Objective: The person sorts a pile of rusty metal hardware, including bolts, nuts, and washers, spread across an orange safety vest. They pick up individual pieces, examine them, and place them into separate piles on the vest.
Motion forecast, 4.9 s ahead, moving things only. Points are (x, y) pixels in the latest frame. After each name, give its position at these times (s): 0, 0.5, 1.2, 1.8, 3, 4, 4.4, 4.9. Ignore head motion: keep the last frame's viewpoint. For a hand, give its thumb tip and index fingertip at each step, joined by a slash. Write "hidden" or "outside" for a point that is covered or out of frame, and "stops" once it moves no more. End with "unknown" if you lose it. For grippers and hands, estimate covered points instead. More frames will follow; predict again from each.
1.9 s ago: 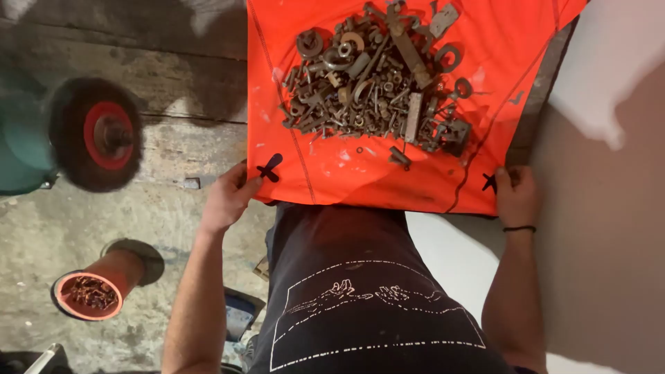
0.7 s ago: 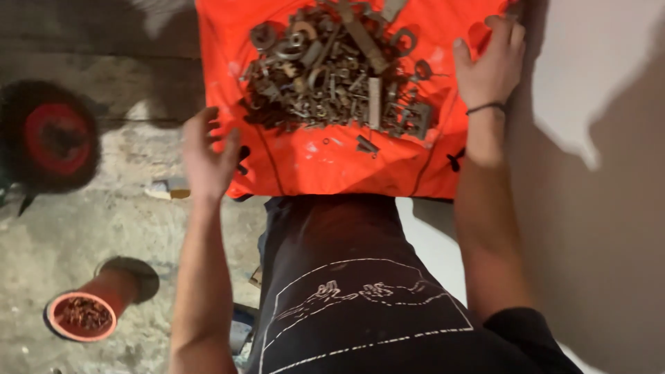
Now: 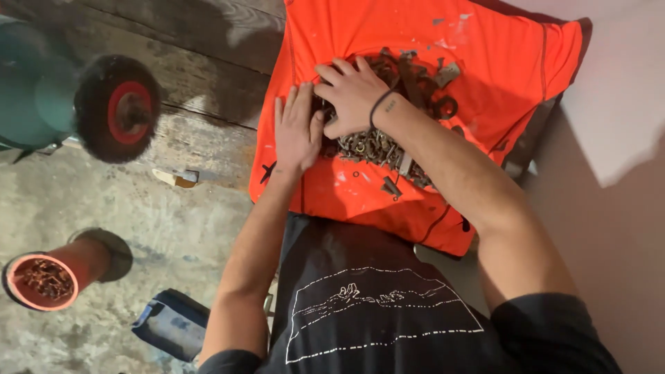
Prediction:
pile of rusty hardware: (382, 116) (370, 111) (395, 112) (393, 114) (407, 112) (413, 117) (410, 140) (423, 139)
left hand: (319, 113)/(308, 84) (367, 176)/(358, 132) (307, 149)/(286, 114) (312, 154)/(292, 116) (310, 152)/(294, 117) (302, 153)/(295, 122) (301, 156)/(294, 126) (306, 163)/(296, 129)
right hand: (334, 128)/(319, 87) (382, 164)/(372, 122) (334, 171)/(305, 126) (425, 182)/(411, 153) (420, 206)/(410, 182) (419, 196)/(416, 192) (348, 117)/(331, 76) (423, 143)/(419, 110)

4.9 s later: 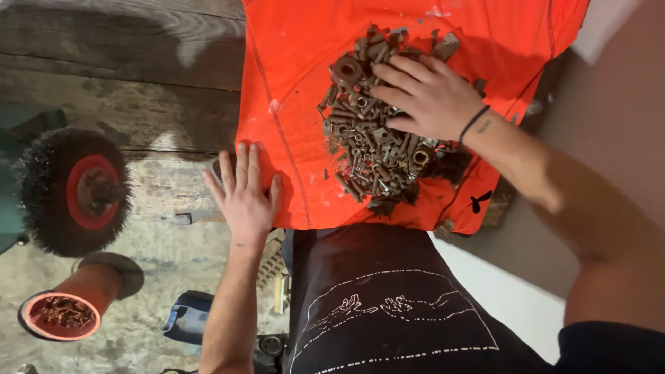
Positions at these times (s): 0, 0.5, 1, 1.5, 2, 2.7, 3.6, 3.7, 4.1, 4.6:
pile of rusty hardware: (387, 125) (393, 121) (399, 117) (370, 123) stops
small red piece: hidden hidden hidden hidden hidden hidden hidden hidden (371, 235) (372, 258)
left hand: (276, 176)/(253, 146) (292, 87)/(296, 48) (276, 77)/(263, 35) (264, 202)/(247, 176) (270, 239)/(257, 226) (314, 177)/(312, 165) (306, 177)/(300, 159) (306, 183)/(303, 168) (365, 246)/(361, 233) (364, 273)/(363, 260)
right hand: (391, 124)/(377, 90) (322, 106)/(313, 76) (395, 127)/(389, 80) (426, 134)/(428, 109) (419, 143)/(418, 120) (430, 162)/(428, 147) (430, 169)/(433, 155) (418, 179)/(419, 166) (374, 236)/(372, 220) (369, 256)/(373, 242)

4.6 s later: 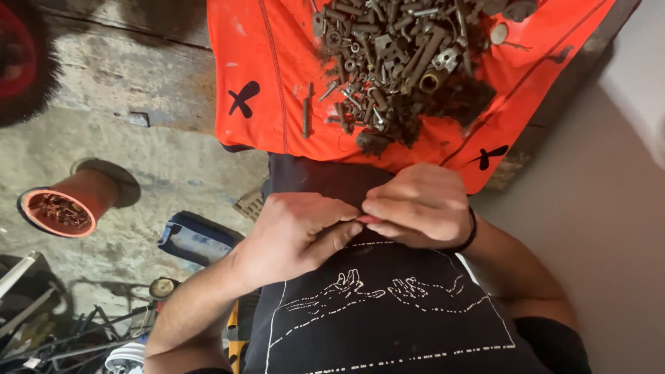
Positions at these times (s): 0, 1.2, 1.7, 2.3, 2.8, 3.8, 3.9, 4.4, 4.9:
small red piece: (367, 219) (356, 228) (352, 231) (354, 238) (356, 230) (356, 218) (355, 216) stops
left hand: (355, 234)/(356, 219) (346, 241)/(345, 224) (347, 243)/(346, 225) (338, 245)/(344, 233) (341, 240)/(344, 228) (350, 229)/(347, 214) (349, 228)/(345, 213) (341, 226)/(339, 217) (341, 225)/(339, 211)
right hand: (364, 216)/(372, 203) (356, 234)/(363, 221) (352, 236)/(363, 222) (354, 246)/(360, 228) (359, 237)/(364, 223) (360, 219)/(364, 214) (359, 219)/(361, 210) (356, 224)/(359, 212) (358, 221)/(367, 208)

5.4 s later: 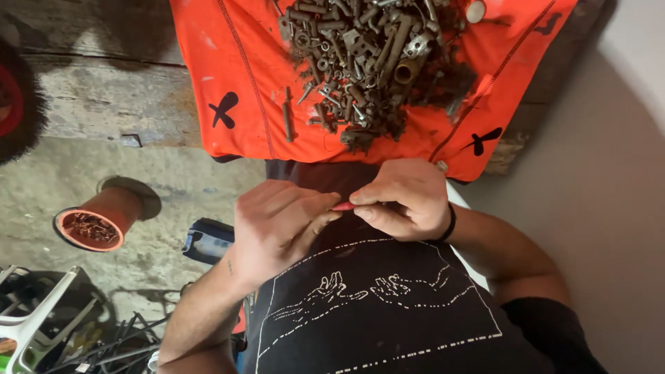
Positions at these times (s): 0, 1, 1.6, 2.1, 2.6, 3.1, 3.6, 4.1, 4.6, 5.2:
small red piece: (344, 207) (345, 194) (415, 144) (377, 155) (343, 195) (329, 163) (331, 144) (315, 147) (324, 130) outside
left hand: (337, 219)/(329, 202) (299, 270)/(275, 247) unknown
right hand: (357, 208)/(359, 196) (354, 199)/(351, 185) (417, 152)/(422, 139) (384, 158)/(388, 147) (350, 191)/(351, 175) (336, 166)/(333, 158) (338, 159)/(336, 147) (322, 156)/(328, 148) (332, 136)/(335, 129) (509, 6)/(511, 8)

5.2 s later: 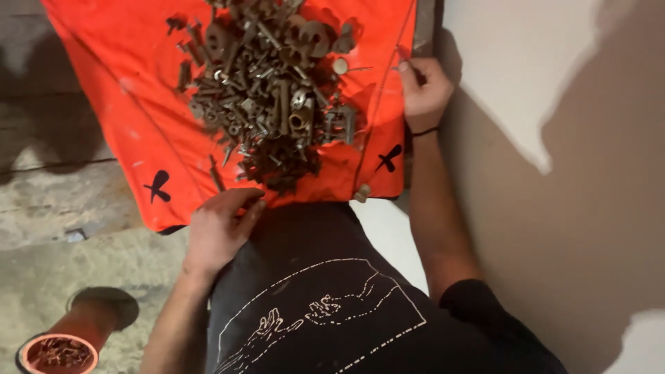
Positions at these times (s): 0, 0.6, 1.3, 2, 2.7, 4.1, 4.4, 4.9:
small red piece: (400, 55) hidden hidden hidden hidden (407, 40) stops
thin dark ring washer: (343, 44) (343, 44) (366, 57) (339, 79) (354, 76) (384, 10) stops
short gray metal piece: (349, 28) (349, 28) (371, 42) (343, 64) (350, 59) (407, 21) stops
thick round metal disc: (313, 37) (313, 37) (313, 37) (313, 37) (313, 37) (313, 37) (313, 37) (331, 36)
left hand: (261, 203)/(257, 193) (268, 201)/(263, 188) (276, 189)/(271, 175) (301, 176)/(298, 161) (290, 181)/(288, 165) (278, 182)/(274, 166) stops
right hand: (406, 63)/(408, 63) (397, 48)/(406, 35) (366, 61)/(384, 31) (370, 63)/(379, 44) (368, 85)/(374, 70) (442, 18)/(442, 21) (356, 51)/(362, 3) (347, 63)/(345, 16)

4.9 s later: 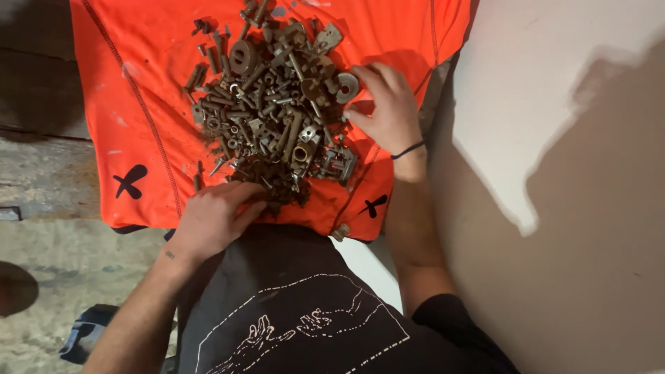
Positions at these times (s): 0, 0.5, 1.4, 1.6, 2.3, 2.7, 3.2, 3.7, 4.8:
thick round metal disc: (345, 87) (351, 114) (281, 190) (336, 107) (408, 39) (416, 39) (425, 39) hidden hidden
square gray metal bracket: (338, 163) (338, 163) (338, 163) (338, 163) (338, 163) (338, 163) (338, 163) (413, 123) (427, 84)
left hand: (261, 207)/(259, 192) (255, 203)/(253, 190) (286, 212)/(267, 146) (283, 210)/(264, 146) (267, 201)/(261, 170) (263, 195)/(261, 166) (254, 192)/(253, 166) (277, 185)/(285, 162) (262, 217)/(259, 193)
right hand: (348, 109)/(356, 70) (359, 125)/(363, 124) (286, 206)/(270, 166) (327, 130)/(340, 103) (386, 76)/(392, 55) (387, 68)/(394, 61) (429, 52)/(435, 42) (383, 142)/(400, 105) (401, 87)/(419, 58)

